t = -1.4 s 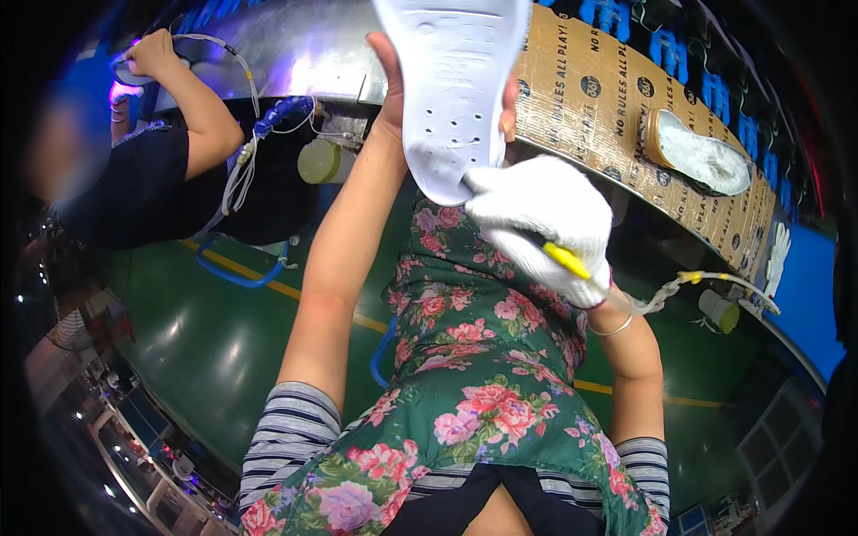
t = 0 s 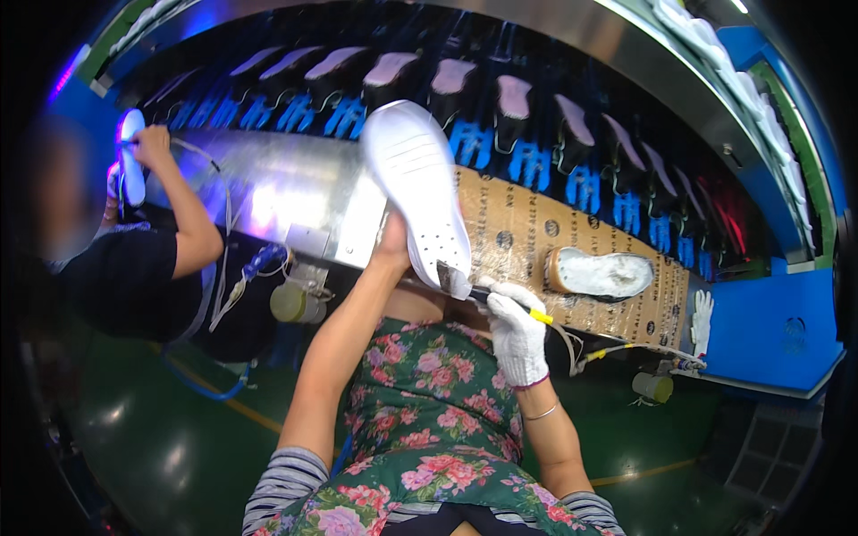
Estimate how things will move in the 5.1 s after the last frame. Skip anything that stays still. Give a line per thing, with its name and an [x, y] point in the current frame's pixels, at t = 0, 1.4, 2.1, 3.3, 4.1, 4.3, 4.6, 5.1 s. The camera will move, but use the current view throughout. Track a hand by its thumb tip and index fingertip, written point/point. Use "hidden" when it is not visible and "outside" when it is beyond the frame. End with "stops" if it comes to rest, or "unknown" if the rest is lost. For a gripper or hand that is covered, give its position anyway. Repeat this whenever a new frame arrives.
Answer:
glue brush with yellow handle: [503, 303] [470, 312] [448, 322] [448, 375] [465, 364] [434, 372] [434, 374] [493, 319]
white shoe sole: [424, 194] [429, 294] [399, 235] [438, 214] [439, 218] [431, 210] [426, 217] [448, 244]
left hand: [398, 187]/[441, 182] [381, 309]/[431, 281] [343, 257]/[426, 222] [348, 200]/[479, 220] [343, 206]/[471, 217] [349, 202]/[468, 206] [354, 217]/[454, 219] [387, 250]/[452, 232]
right hand: [491, 301]/[491, 286] [452, 310]/[444, 292] [425, 320]/[419, 303] [430, 377]/[416, 370] [432, 364]/[422, 354] [421, 368]/[407, 363] [427, 369]/[417, 363] [484, 316]/[475, 305]

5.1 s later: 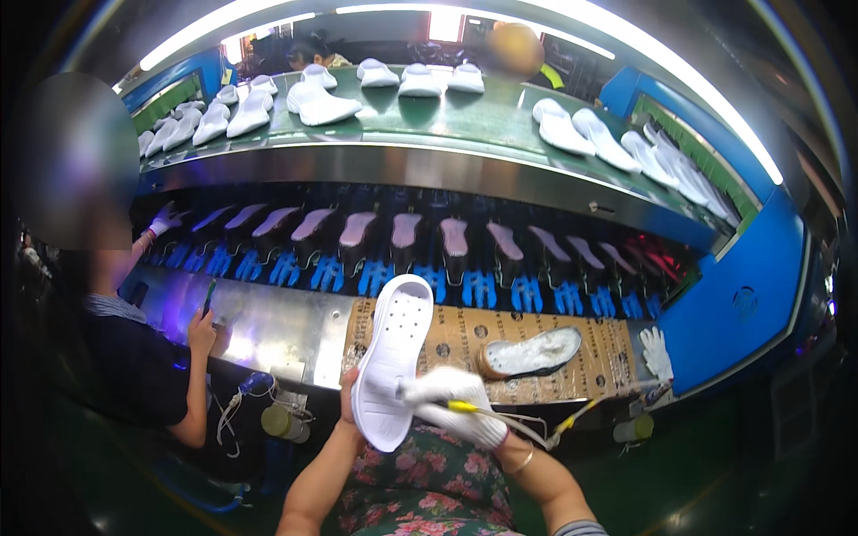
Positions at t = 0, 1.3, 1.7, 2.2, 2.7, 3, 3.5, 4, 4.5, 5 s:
glue brush with yellow handle: [432, 399] [498, 395] [488, 386] [455, 392] [403, 418] [412, 396] [386, 425] [405, 428] [385, 445] [399, 449]
white shoe sole: [394, 359] [495, 109] [495, 109] [495, 109] hidden hidden hidden hidden hidden hidden
white shoe sole: [322, 105] [322, 105] [311, 143] [362, 432] [389, 441] [398, 422] [379, 419] [355, 394] [339, 370] [332, 353]
left hand: [347, 366]/[396, 350] [432, 100]/[406, 67] [275, 198]/[264, 176] [317, 370]/[325, 367] [345, 420]/[396, 410] [354, 405]/[402, 386] [331, 408]/[378, 385] [307, 390]/[357, 365] [287, 374]/[372, 360] [281, 350]/[355, 327]
right hand: [425, 400]/[414, 390] [495, 394]/[496, 385] [483, 386]/[484, 374] [453, 395]/[453, 378] [396, 427]/[394, 419] [405, 402]/[395, 387] [379, 429]/[367, 419] [388, 431]/[378, 418] [372, 446]/[366, 437] [381, 456]/[374, 449]

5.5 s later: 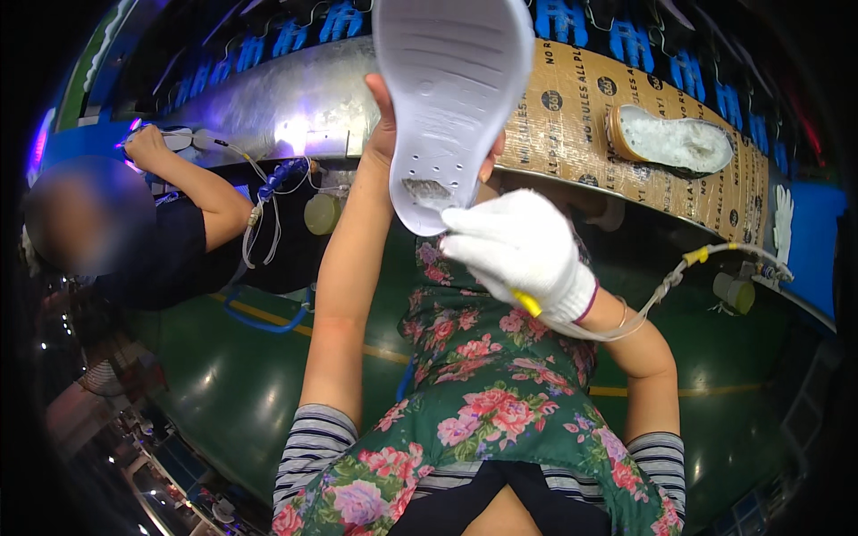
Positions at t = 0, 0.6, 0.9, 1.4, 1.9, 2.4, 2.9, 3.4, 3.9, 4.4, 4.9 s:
glue brush with yellow handle: [483, 255] [484, 234] [538, 166] [526, 177] [515, 166] [465, 212] [486, 200] [459, 260] [504, 237] [487, 244] [478, 253]
white shoe sole: [446, 107] [502, 116] [415, 73] [465, 175] [490, 182] [452, 159] [406, 127] [395, 106] [411, 84] [494, 87] [487, 77]
left hand: [335, 79]/[491, 60] [471, 73]/[508, 96] [400, 62]/[442, 47] [409, 197]/[475, 169] [433, 204]/[492, 164] [407, 188]/[465, 156] [361, 167]/[443, 111] [344, 138]/[453, 90] [322, 120]/[464, 78] [374, 87]/[505, 82] [377, 85]/[497, 70]
right hand: [463, 256]/[448, 245] [479, 242]/[460, 230] [542, 174]/[541, 155] [508, 183]/[505, 156] [506, 171]/[479, 137] [456, 220]/[437, 199] [462, 205]/[444, 188] [448, 262]/[423, 247] [463, 246]/[452, 230] [477, 251]/[446, 236] [461, 268]/[444, 256]

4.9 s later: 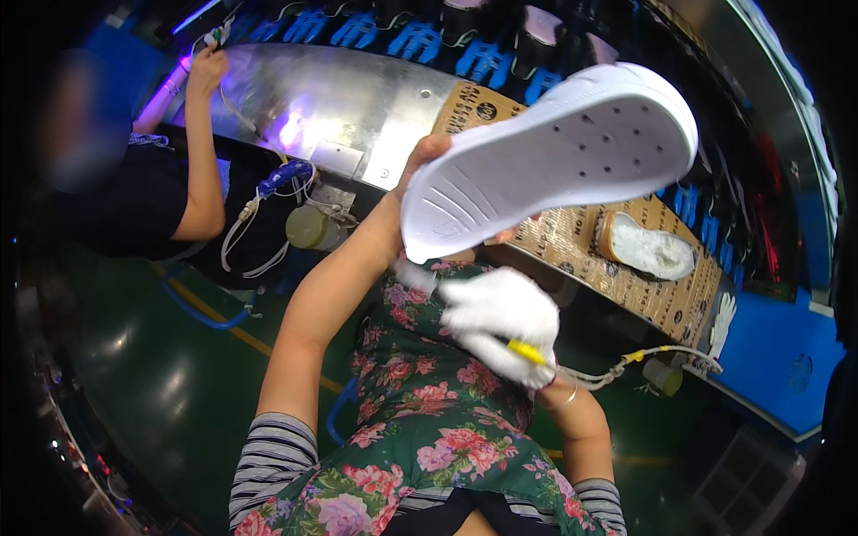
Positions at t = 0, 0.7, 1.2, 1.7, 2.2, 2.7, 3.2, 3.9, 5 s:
glue brush with yellow handle: [476, 319] [509, 284] [602, 297] [597, 296] [598, 290] [598, 283] [555, 277] [534, 260] [496, 288]
white shoe sole: [530, 167] [482, 191] hidden hidden hidden hidden hidden hidden hidden
white shoe sole: hidden hidden hidden hidden hidden outside [440, 299] [468, 255] [414, 221]
left hand: [434, 134]/[535, 161] [415, 182]/[489, 188] unknown
right hand: [453, 327]/[448, 316] [502, 286]/[499, 278] [597, 296]/[605, 284] [593, 293]/[598, 284] [595, 287]/[600, 275] [594, 282]/[602, 265] [541, 278]/[546, 257] [514, 258]/[520, 232] [477, 293]/[473, 276]

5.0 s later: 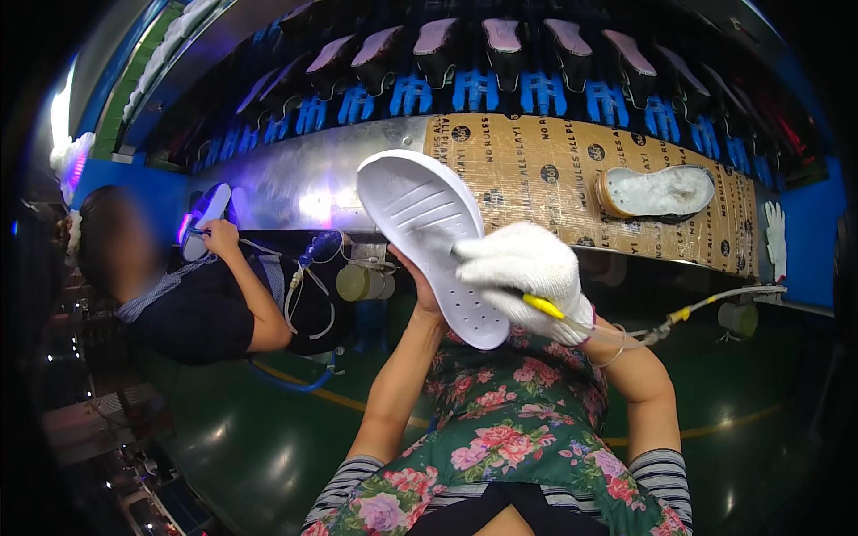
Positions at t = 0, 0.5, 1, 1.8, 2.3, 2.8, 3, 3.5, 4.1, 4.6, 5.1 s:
glue brush with yellow handle: [496, 279] [471, 328] [482, 321] [483, 322] [533, 251] [513, 255] [516, 254] [483, 290] [486, 280] [486, 303] [486, 327]
white shoe sole: [436, 248] [398, 214] [395, 205] [490, 212] [454, 171] [468, 272] [475, 266] [487, 265] [454, 233] [419, 201] [440, 177]
left hand: [372, 254]/[451, 210] [348, 240]/[436, 194] [335, 218]/[423, 164] [438, 191]/[508, 206] [419, 159]/[480, 151] [417, 282]/[472, 261] [434, 297]/[491, 257] [449, 293]/[494, 258] [407, 267]/[470, 221] [380, 240]/[448, 185] [374, 209]/[474, 171]
right hand: [484, 288]/[468, 274] [460, 328]/[443, 324] [472, 329]/[454, 321] [475, 325]/[460, 318] [530, 254]/[526, 239] [506, 261]/[501, 244] [507, 266]/[501, 246] [480, 298]/[454, 281] [475, 284]/[460, 268] [472, 325]/[461, 313] [479, 336]/[457, 322]

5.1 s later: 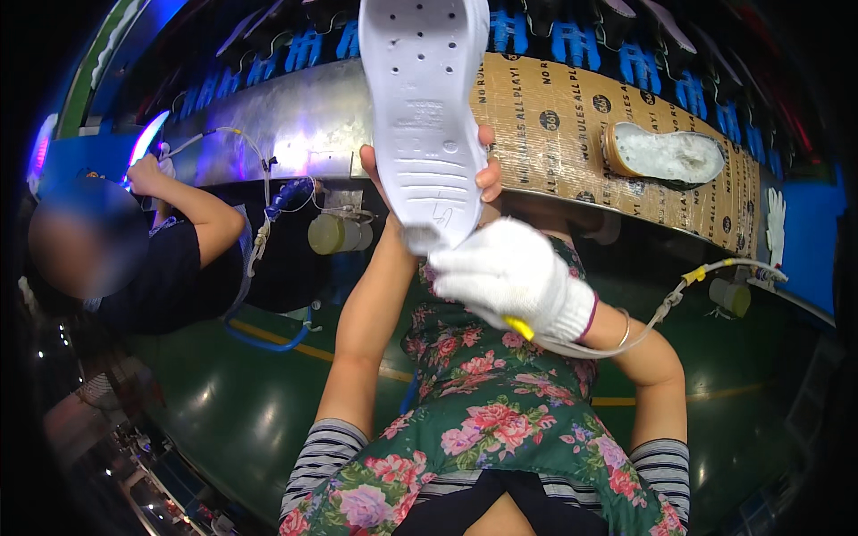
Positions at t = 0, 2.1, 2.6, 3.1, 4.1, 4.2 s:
glue brush with yellow handle: [476, 288] [561, 217] [654, 224] [633, 222] [626, 163] [616, 185]
white shoe sole: [426, 114] [499, 145] hidden hidden hidden hidden
white shoe sole: hidden hidden hidden hidden [283, 150] [331, 171]
left hand: [347, 150]/[467, 108] [425, 156]/[503, 130] unknown
right hand: [467, 297]/[443, 282] [551, 214]/[549, 203] [640, 221]/[644, 205] [623, 221]/[625, 208] [629, 177]/[630, 156] [607, 192]/[605, 171]

